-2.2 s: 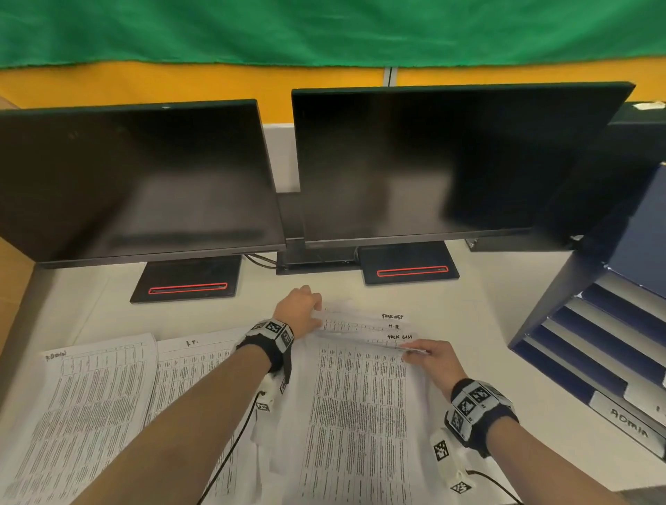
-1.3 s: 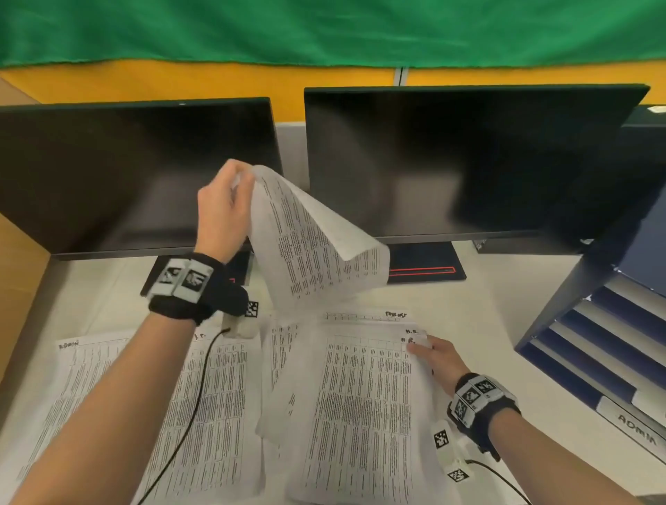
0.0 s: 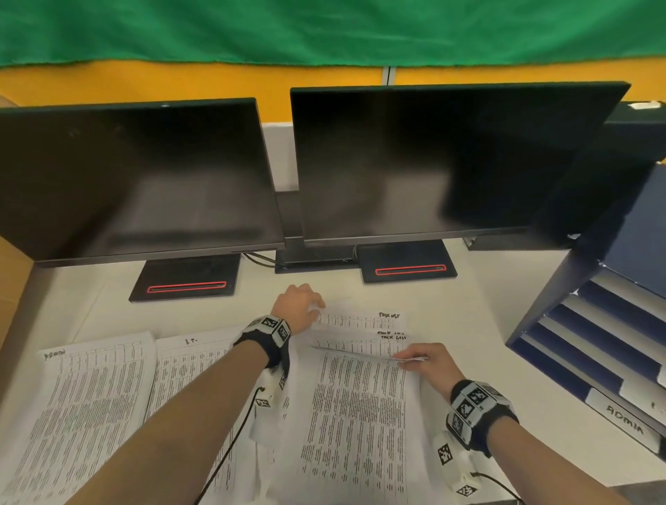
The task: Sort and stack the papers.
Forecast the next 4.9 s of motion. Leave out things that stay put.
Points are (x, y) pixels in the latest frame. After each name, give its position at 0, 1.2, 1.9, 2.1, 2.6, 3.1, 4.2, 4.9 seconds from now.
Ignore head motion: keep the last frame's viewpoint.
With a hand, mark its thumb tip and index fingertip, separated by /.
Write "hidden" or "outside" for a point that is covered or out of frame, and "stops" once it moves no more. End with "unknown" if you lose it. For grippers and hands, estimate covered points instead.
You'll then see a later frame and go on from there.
paper stack marked H.R.: (356, 427) (358, 420) (356, 414) (347, 394) (365, 406) (371, 349) (341, 248) (420, 342)
left hand: (317, 309)/(322, 305) (327, 313)/(323, 308) (242, 197)/(245, 197) (308, 285)/(309, 288) (327, 320)/(326, 319) (326, 296)/(308, 278) (318, 261)/(310, 251) (360, 311)/(365, 304)
right hand: (399, 366)/(392, 359) (402, 358)/(397, 351) (401, 345)/(393, 340) (401, 344)/(394, 342) (389, 349)/(388, 346) (409, 306)/(402, 300) (377, 268)/(376, 258) (468, 366)/(460, 354)

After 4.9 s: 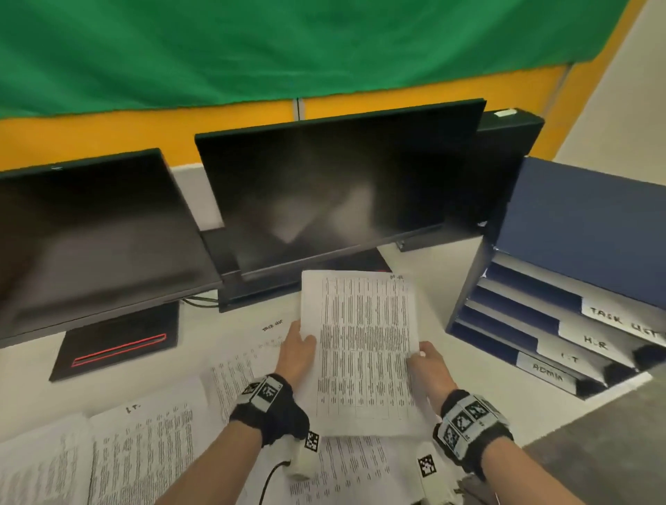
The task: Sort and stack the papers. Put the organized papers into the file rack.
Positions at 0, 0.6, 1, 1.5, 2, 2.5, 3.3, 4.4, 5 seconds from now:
paper stack marked H.R.: (362, 351) (417, 366) (405, 365) (417, 381) stops
paper stack marked Task List: (338, 463) (315, 404) (294, 409) (283, 369) (275, 416) (287, 401) (275, 392) (240, 346) (274, 320)
left hand: (309, 333)/(313, 325) (272, 344)/(272, 335) (244, 356)/(251, 344) (263, 300)/(264, 298) (254, 310)/(239, 311) (258, 297)/(254, 308) (262, 303)/(261, 276) (220, 312)/(211, 312) (233, 322)/(224, 317)
right hand: (415, 361)/(406, 351) (455, 373)/(448, 371) (447, 364)/(440, 367) (352, 348)/(363, 305) (323, 305)/(336, 320) (337, 315)/(328, 309) (332, 304)/(324, 297) (294, 294)/(300, 288) (322, 324)/(316, 304)

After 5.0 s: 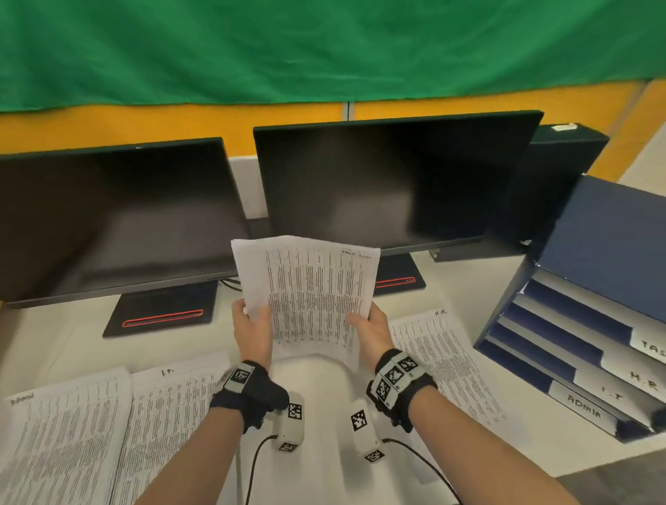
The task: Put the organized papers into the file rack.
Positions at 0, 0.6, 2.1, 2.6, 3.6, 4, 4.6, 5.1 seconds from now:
paper stack marked H.R.: (453, 380) (453, 380) (458, 413) (462, 412) (420, 289) (510, 374) (618, 380) (622, 350)
paper stack marked Task List: (308, 300) (526, 422) (610, 315) hidden hidden hidden hidden hidden
left hand: (265, 305)/(258, 299) (464, 382)/(469, 365) (403, 358)/(386, 323) (402, 362)/(401, 330) (377, 308)/(371, 296) (432, 350)/(441, 347) (510, 330)/(523, 332) (493, 297)/(506, 321)
right hand: (349, 318)/(345, 299) (562, 456)/(571, 444) (608, 325)/(607, 309) (475, 394)/(497, 365) (445, 314)/(446, 305) (538, 402)/(543, 391) outside/(606, 446) (599, 367)/(589, 361)

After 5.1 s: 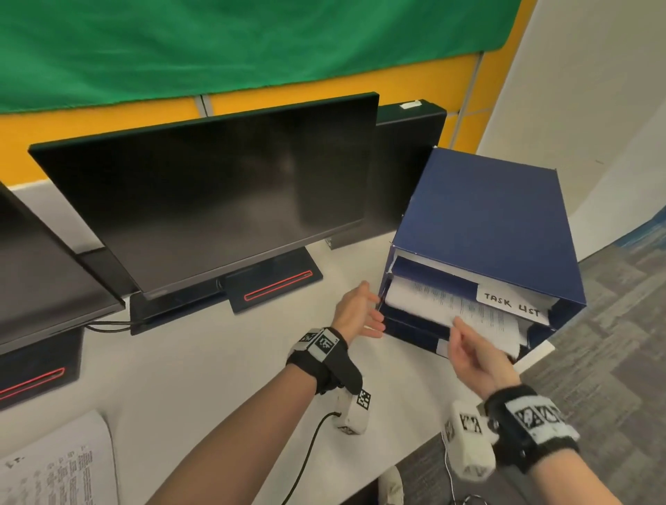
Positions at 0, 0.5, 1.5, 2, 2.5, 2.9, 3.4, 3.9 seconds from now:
paper stack marked I.T.: (62, 469) (62, 469) (45, 501) (240, 389) (292, 335) (372, 375) (444, 401) (450, 347)
left hand: (366, 281)/(383, 301) (279, 337)/(285, 344) (148, 439)/(149, 403) (257, 358)/(244, 341) (288, 338)/(288, 329) (319, 363)/(329, 351) (384, 364)/(396, 359) (382, 315)/(390, 320)
right hand: (457, 324)/(452, 320) (403, 325)/(390, 317) (214, 409)/(211, 417) (316, 364)/(308, 345) (367, 341)/(364, 323) (425, 385)/(421, 374) (491, 412)/(483, 417) (442, 366)/(440, 364)

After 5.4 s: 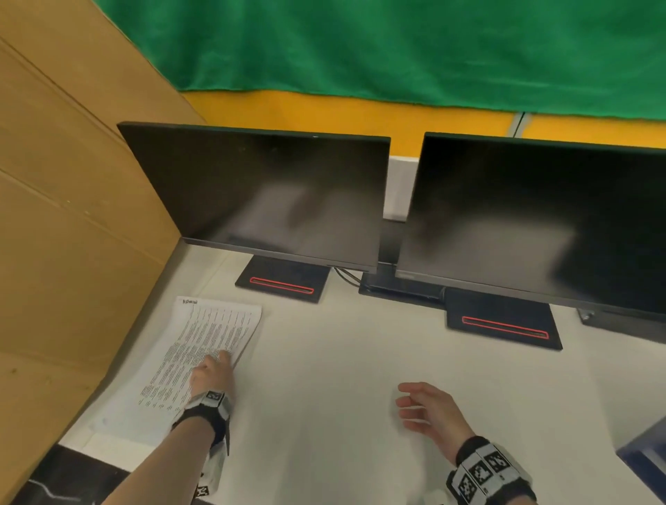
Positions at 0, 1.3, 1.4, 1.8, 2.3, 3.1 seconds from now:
paper stack marked Admin: (187, 364) (594, 357) (588, 380) (616, 420) outside outside
left hand: (226, 380)/(224, 355) (474, 330)/(467, 305) (474, 338)/(468, 315) (465, 346)/(456, 334) (550, 491)/(555, 479) (644, 501)/(661, 499)
right hand: (414, 399)/(398, 394) (549, 355)/(557, 348) (554, 358)/(559, 358) (576, 418)/(576, 397) outside outside

